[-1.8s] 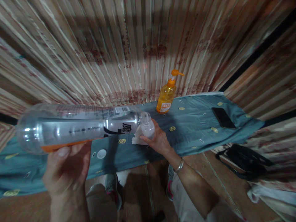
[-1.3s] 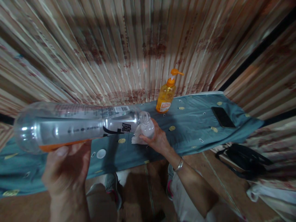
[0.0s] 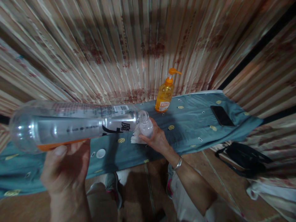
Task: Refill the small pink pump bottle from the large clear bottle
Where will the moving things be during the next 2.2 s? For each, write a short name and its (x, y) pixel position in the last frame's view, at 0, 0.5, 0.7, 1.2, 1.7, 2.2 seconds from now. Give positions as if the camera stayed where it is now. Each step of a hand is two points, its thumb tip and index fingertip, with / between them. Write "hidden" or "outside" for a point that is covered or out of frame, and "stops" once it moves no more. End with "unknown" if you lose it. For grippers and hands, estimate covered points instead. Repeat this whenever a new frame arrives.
left hand: (69, 142)/(53, 125) (69, 141)/(61, 126) (68, 141)/(60, 127) (68, 141)/(63, 130) (67, 141)/(67, 149) (67, 140)/(66, 152)

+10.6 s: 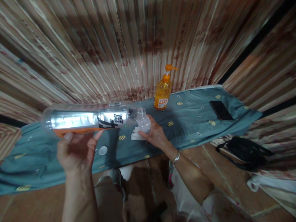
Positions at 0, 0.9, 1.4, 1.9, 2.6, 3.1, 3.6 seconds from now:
large clear plastic bottle: (89, 120) (120, 125) (122, 128) (112, 121) (105, 126) stops
left hand: (74, 131)/(75, 125) (98, 136)/(106, 130) (101, 137)/(111, 135) (103, 137)/(119, 133) (129, 138)/(131, 132) (151, 140)/(135, 121) (152, 132)/(141, 120)
right hand: (139, 133)/(145, 114) (138, 136)/(153, 110) (116, 147)/(133, 114) (94, 129)/(105, 99) (94, 133)/(101, 109) (151, 112)/(156, 102) (154, 129)/(152, 125)

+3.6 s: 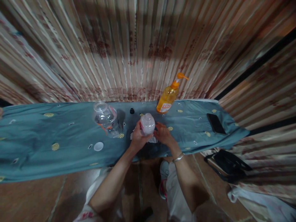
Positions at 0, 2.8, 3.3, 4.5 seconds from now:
small pink bottle: (147, 126) (143, 128) (141, 130) (140, 128)
left hand: (153, 134)/(144, 120) (150, 138)/(138, 121) (142, 136)/(136, 123) (142, 136)/(136, 125)
right hand: (153, 131)/(152, 127) (152, 131)/(147, 131) (149, 127)/(146, 125) (156, 136)/(155, 127)

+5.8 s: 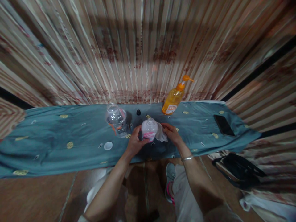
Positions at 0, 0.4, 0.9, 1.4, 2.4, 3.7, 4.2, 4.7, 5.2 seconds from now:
small black cap: (138, 112) (138, 112) (138, 113) (152, 110) (150, 120) hidden (150, 123) stops
right hand: (162, 130)/(158, 125) (157, 124)/(155, 119) (139, 117)/(134, 110) (152, 112)/(150, 108) (149, 125)/(153, 119) unknown

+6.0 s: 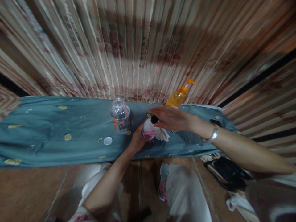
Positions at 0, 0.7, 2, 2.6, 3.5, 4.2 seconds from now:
small pink bottle: (150, 129) (150, 129) (169, 122) (176, 126) (161, 126) (178, 114)
small black cap: (154, 119) (154, 118) (175, 111) (182, 115) (163, 114) (183, 103)
left hand: (151, 136)/(147, 124) (151, 135)/(147, 124) (160, 139)/(156, 125) (164, 140)/(162, 128) (166, 134)/(158, 125) unknown
right hand: (152, 124)/(149, 114) (152, 123)/(152, 119) (164, 125)/(169, 121) (171, 129)/(175, 125) (158, 131)/(161, 123) (176, 117)/(179, 113)

